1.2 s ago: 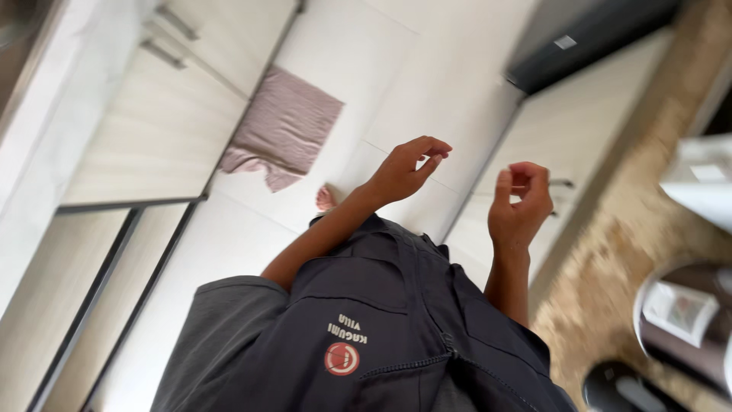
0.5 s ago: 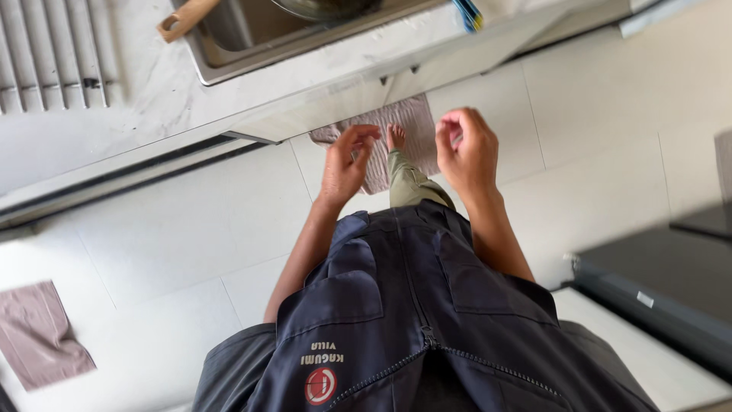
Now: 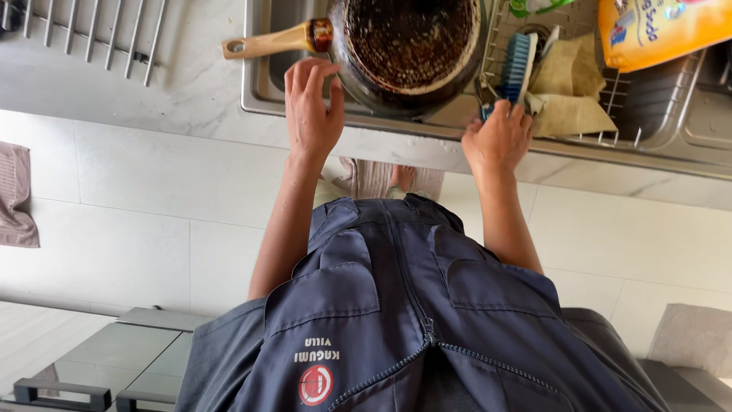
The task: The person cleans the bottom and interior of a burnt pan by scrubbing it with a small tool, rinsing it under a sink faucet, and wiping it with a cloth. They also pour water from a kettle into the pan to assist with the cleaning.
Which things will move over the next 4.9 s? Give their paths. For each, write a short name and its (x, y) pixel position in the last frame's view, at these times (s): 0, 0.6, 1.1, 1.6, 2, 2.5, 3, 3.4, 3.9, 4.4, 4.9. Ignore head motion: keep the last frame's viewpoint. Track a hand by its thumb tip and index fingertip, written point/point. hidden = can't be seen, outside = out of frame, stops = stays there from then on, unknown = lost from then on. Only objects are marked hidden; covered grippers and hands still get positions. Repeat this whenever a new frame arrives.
burnt pan with wooden handle: (408, 40) (425, 46) (421, 51) (373, 60) (364, 66) (323, 50) (277, 47) (266, 48) (231, 34) stops
blue and yellow utility knife: (486, 105) (480, 80) (476, 79) (436, 50) (420, 42) (375, 20) (315, 4) (306, 2) (243, 21) outside outside
left hand: (333, 81)/(334, 70) outside (345, 4)/outside (284, 31)/(284, 38) (281, 46)/(270, 61) (232, 38)/(230, 65) (189, 54)/(191, 74) (194, 59)/(196, 83) (194, 10)/outside outside outside
right hand: (479, 121)/(497, 107) (482, 58)/(496, 76) (480, 38)/(489, 75) (419, 22)/(441, 53) (398, 27)/(421, 54) (350, 9)/(384, 37) (295, 1)/(333, 22) (285, 4)/(322, 20) (264, 34)/(274, 23) (243, 6)/outside outside

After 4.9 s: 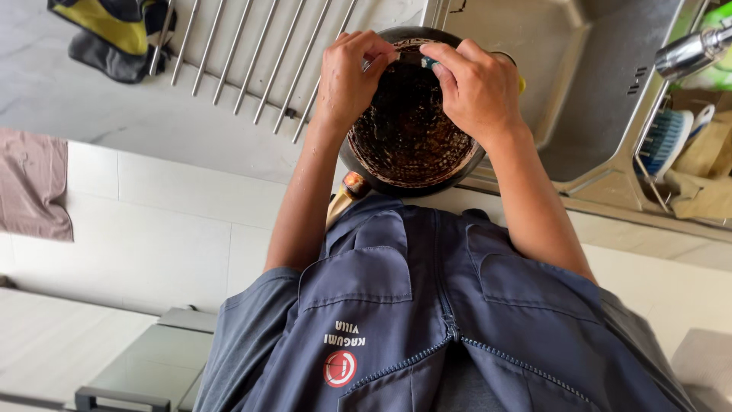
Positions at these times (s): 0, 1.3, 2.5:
blue and yellow utility knife: (440, 66) (451, 68) (453, 98)
left hand: (389, 55)/(388, 48) (387, 60)/(391, 55) (391, 86)/(395, 82)
right hand: (436, 67)/(424, 50) (430, 64)/(416, 52) (432, 92)/(416, 81)

